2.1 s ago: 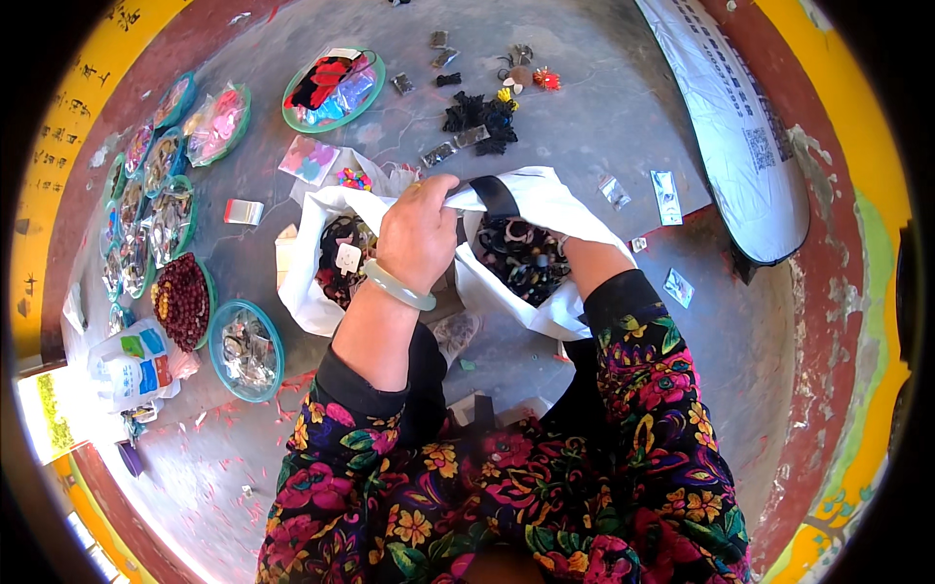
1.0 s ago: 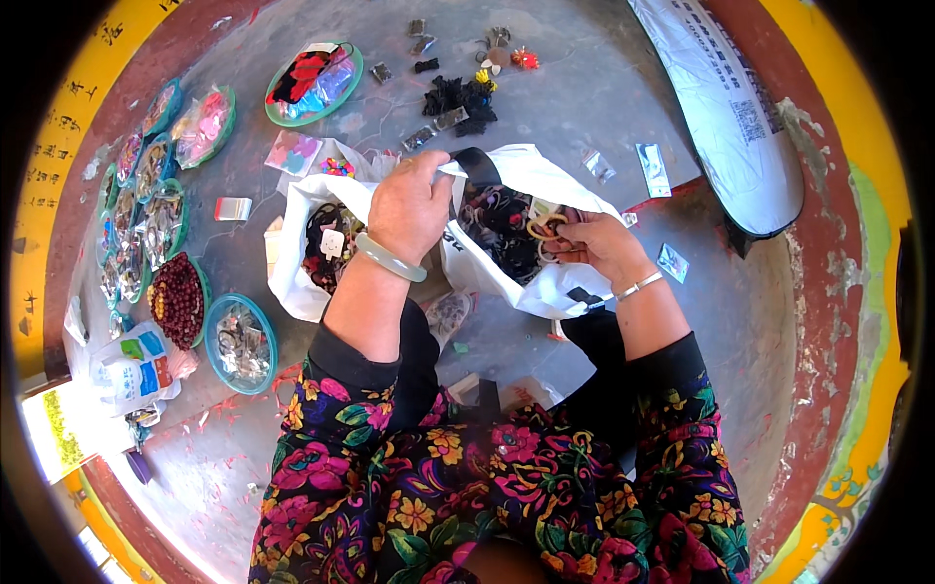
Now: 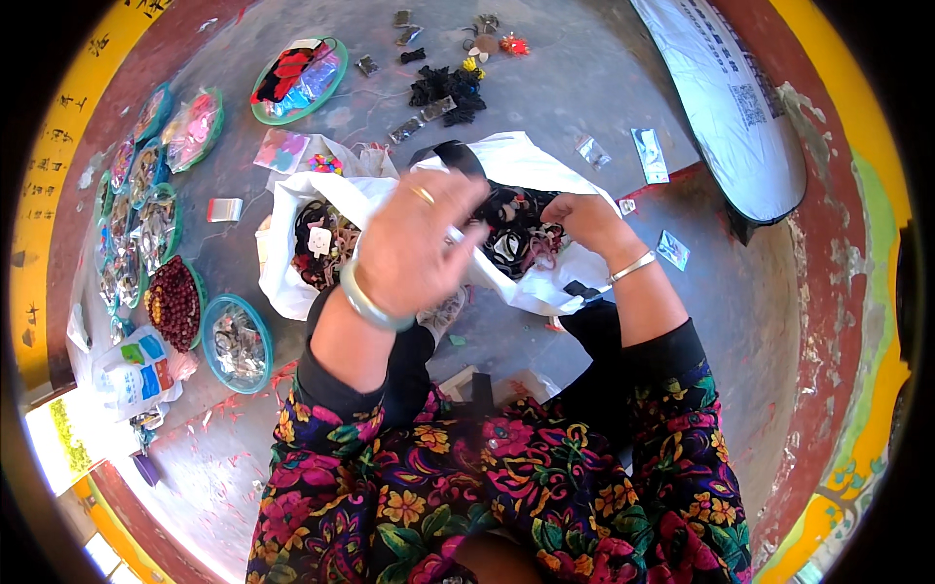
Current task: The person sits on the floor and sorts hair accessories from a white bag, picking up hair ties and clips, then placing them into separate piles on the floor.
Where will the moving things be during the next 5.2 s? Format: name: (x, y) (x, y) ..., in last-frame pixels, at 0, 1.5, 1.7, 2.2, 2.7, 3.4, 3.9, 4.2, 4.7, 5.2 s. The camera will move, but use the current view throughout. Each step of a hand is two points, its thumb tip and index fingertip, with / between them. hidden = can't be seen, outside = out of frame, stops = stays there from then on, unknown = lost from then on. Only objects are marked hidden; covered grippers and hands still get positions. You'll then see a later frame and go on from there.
white tote bag with black handles: (523, 226) (486, 220) (484, 222) (490, 215) (467, 189) (458, 180) (453, 206) (456, 217) (466, 217) (472, 231)
left hand: (468, 229)/(480, 185) (431, 248)/(378, 224) (431, 254)/(405, 226) (388, 254)/(389, 223) (409, 229)/(406, 235) (412, 230)/(409, 233) (401, 223)/(399, 226) (403, 221)/(400, 224) (405, 216)/(404, 220) (413, 215)/(412, 216)
right hand: (567, 219)/(549, 218) (487, 259)/(485, 262) (475, 255)/(465, 256) (475, 198)/(471, 194) (411, 241)/(402, 228) (405, 234)/(397, 223) (446, 212)/(445, 199) (483, 169)/(482, 145) (498, 175)/(496, 159) (542, 228)/(527, 217)

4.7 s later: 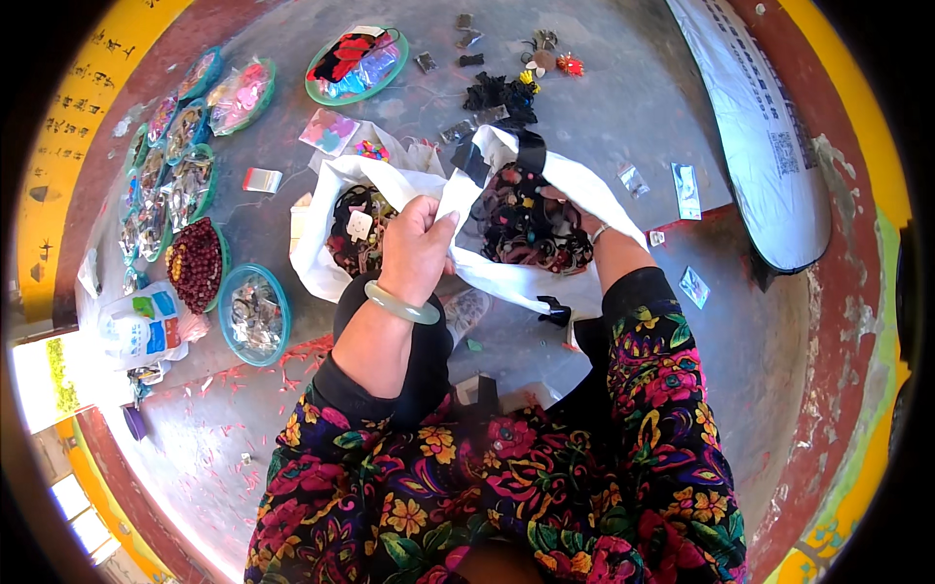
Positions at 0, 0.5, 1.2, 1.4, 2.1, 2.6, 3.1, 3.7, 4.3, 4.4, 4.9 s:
small black hair tie bundle: hidden hidden hidden hidden (553, 221) (600, 90) stops
right hand: (544, 190)/(544, 174) (578, 247)/(565, 234) (483, 216)/(477, 214) (457, 216)/(460, 212) (544, 238)/(550, 230) (534, 242)/(532, 226) (530, 228)/(522, 211) (556, 194)/(527, 203) (550, 219)/(529, 204) (556, 212)/(534, 193) (553, 194)/(538, 170)

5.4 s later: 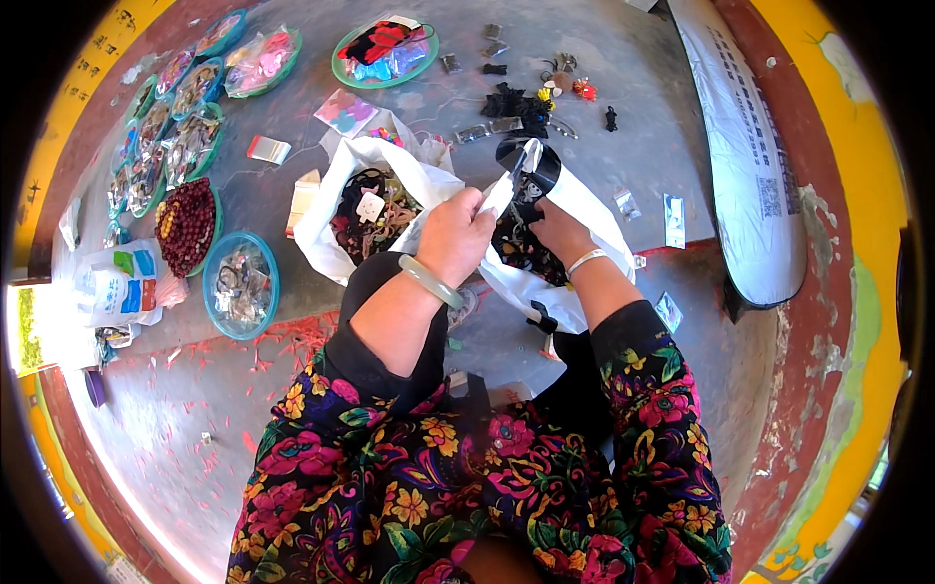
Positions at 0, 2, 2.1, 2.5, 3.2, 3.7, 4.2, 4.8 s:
white tote bag with black handles: (544, 241) (533, 247) (533, 246) (511, 247) (509, 236) (529, 229) (541, 234) (564, 243)
narrow strip of hair clips: (562, 128) (562, 128) (562, 128) (562, 128) (562, 128) (561, 136) (607, 116) hidden
thin black hair tie: hidden (462, 191) (462, 191) (462, 191) (489, 172) (563, 161) (607, 150) (558, 217)
left hand: (491, 214)/(482, 213) (506, 224)/(499, 218) (509, 228)/(501, 221) (543, 302)/(551, 289) (535, 321)/(538, 315) (519, 322)/(528, 308) (534, 289)/(528, 284) (522, 181)/(511, 193)
right hand: (536, 225)/(538, 206) (499, 138)/(494, 142) (499, 142)/(494, 147) (486, 152)/(483, 146) (500, 162)/(498, 163) (566, 136)/(568, 135) (608, 131)/(613, 137) (579, 224)/(574, 211)

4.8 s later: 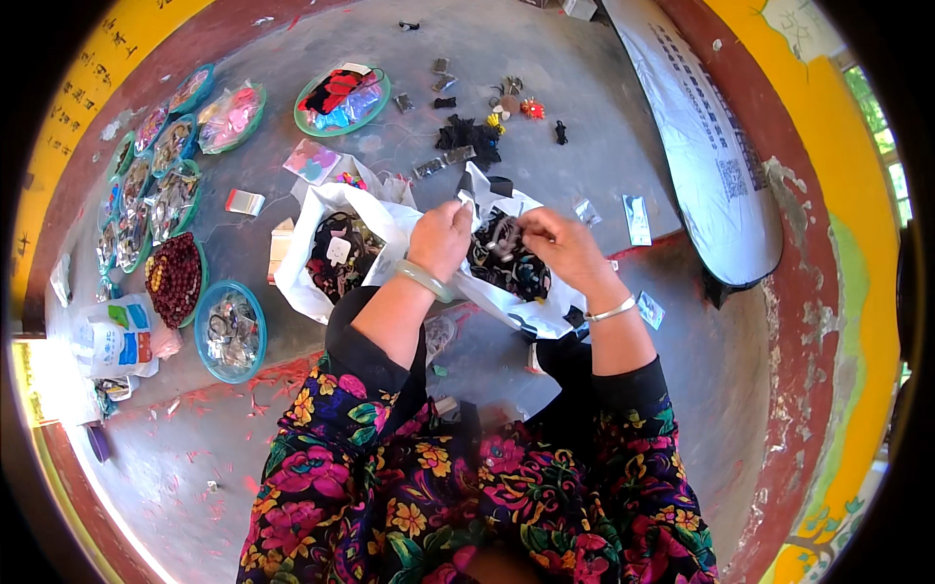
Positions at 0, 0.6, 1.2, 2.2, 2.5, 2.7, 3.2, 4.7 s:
white tote bag with black handles: (519, 257) (516, 251) (505, 247) stops
left hand: (470, 205)/(464, 218) (475, 212)/(463, 224) (467, 206)/(458, 220) (454, 199)/(445, 215) stops
right hand: (530, 237)/(523, 226) (534, 258)/(528, 235) (472, 251)/(480, 243) (537, 231)/(525, 210) (544, 256)/(525, 243) (529, 257)/(521, 243) (487, 252)/(485, 250) (526, 220)/(521, 213)

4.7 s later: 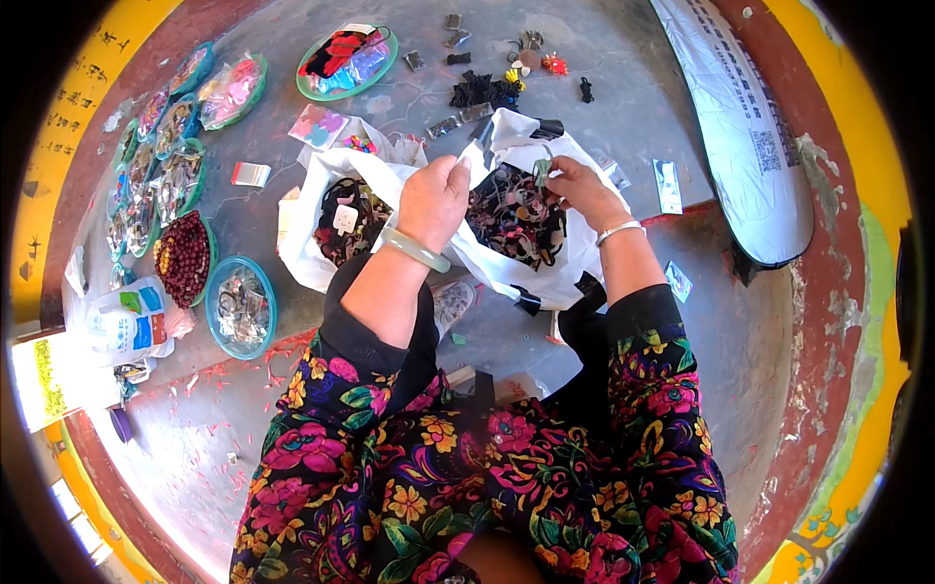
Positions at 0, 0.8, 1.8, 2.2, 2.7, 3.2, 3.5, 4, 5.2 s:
bunch of assorted hair ties: hidden hidden hidden hidden hidden hidden hidden (518, 199) (549, 170)
right hand: (548, 183)/(543, 175) (531, 247)/(547, 244) (533, 201)/(514, 178) (562, 239)/(566, 234) (529, 223)/(531, 219) (503, 216)/(510, 217) (488, 204)/(484, 210) (519, 175)/(503, 177) (571, 167)/(557, 149)

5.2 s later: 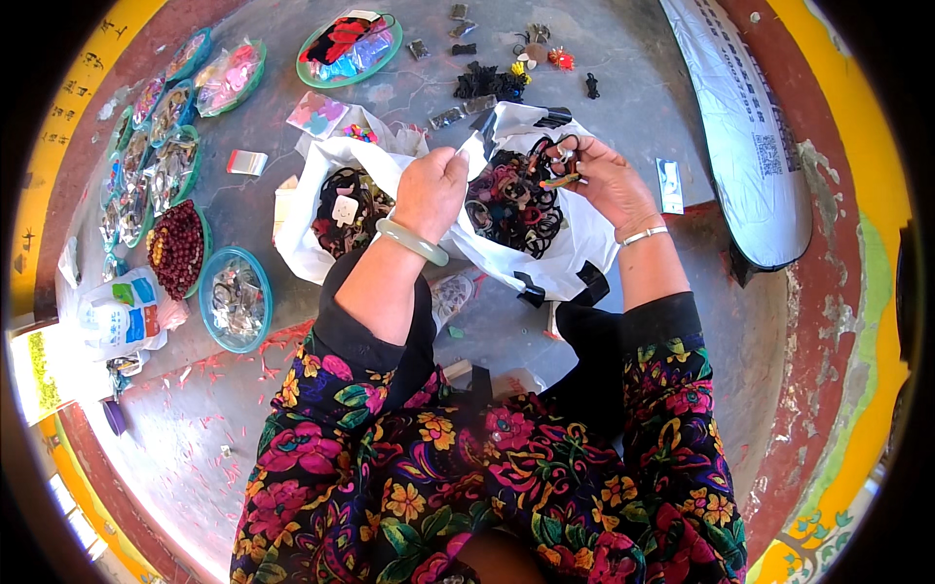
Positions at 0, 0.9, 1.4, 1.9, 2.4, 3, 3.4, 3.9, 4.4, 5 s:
bunch of assorted hair ties: (558, 166) (586, 180) (578, 203) (603, 223) (605, 234) (586, 249) (601, 235) (603, 217) (589, 217) (583, 217)
black hair tie with white and yellow beads: hidden hidden (523, 187) (503, 190) (488, 186) (486, 174) (477, 172) (489, 173) (465, 175) hidden
left hand: (464, 154)/(457, 171) (465, 157)/(456, 155) (520, 194)/(525, 155) (479, 156)/(501, 148) (466, 147)/(496, 151) (450, 139)/(481, 140) (450, 139)/(474, 142) (457, 142)/(497, 132) (421, 155)/(462, 130) (312, 189)/(311, 188)
right hand: (581, 165)/(567, 146) (613, 135)/(602, 153) (631, 144)/(617, 169) (614, 162)/(583, 171) (588, 190)/(570, 186) (546, 218)/(553, 222) (575, 194)/(576, 211) (590, 161)/(578, 181) (573, 167)/(561, 185) (573, 168)/(557, 183)

